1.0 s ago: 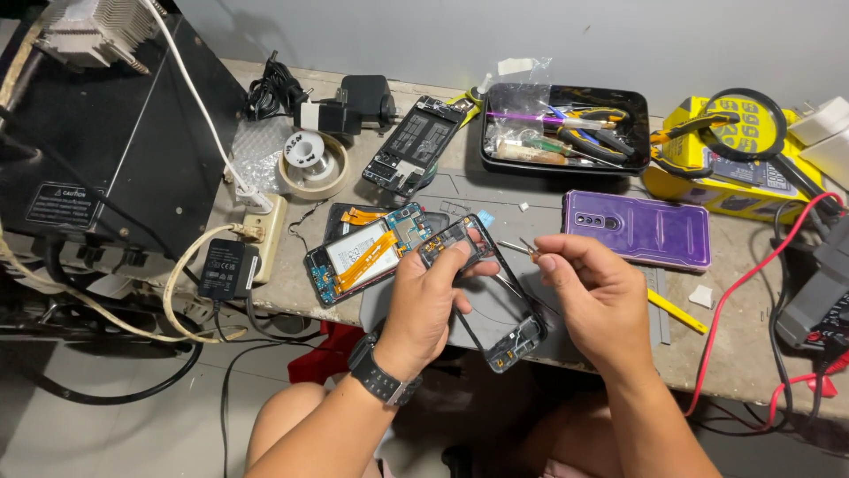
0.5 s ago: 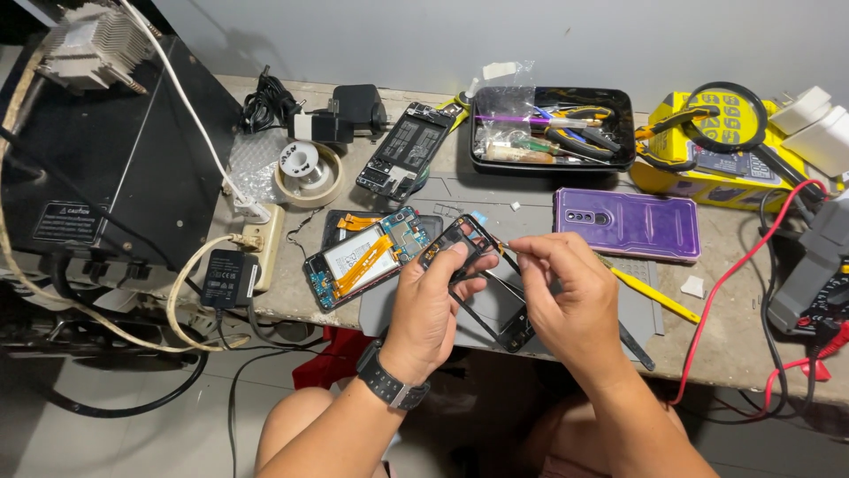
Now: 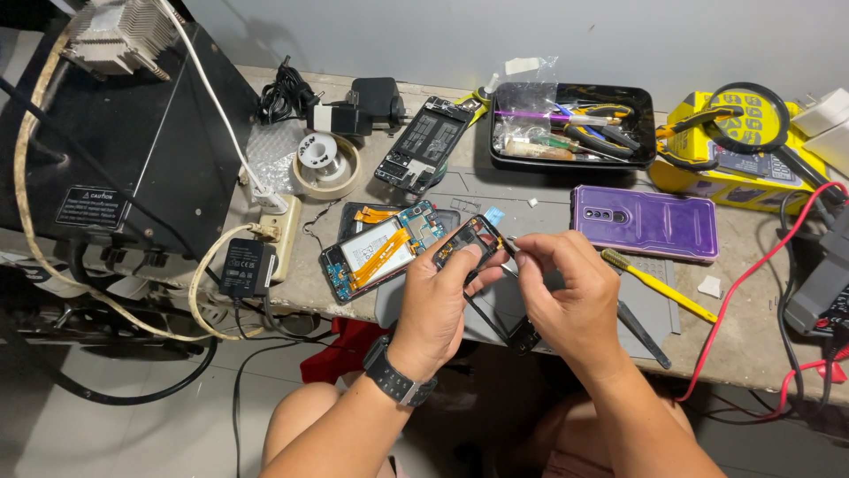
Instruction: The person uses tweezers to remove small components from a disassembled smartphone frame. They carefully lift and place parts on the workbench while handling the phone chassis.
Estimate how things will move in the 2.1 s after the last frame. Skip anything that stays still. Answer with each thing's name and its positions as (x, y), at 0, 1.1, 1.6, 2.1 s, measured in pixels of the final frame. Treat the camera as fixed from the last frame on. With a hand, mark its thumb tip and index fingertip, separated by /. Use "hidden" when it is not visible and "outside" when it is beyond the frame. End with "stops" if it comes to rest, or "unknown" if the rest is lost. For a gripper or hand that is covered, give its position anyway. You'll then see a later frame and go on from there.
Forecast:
right hand: (526, 250)/(517, 244) (533, 256)/(532, 263) (538, 250)/(539, 256) (530, 253)/(529, 258)

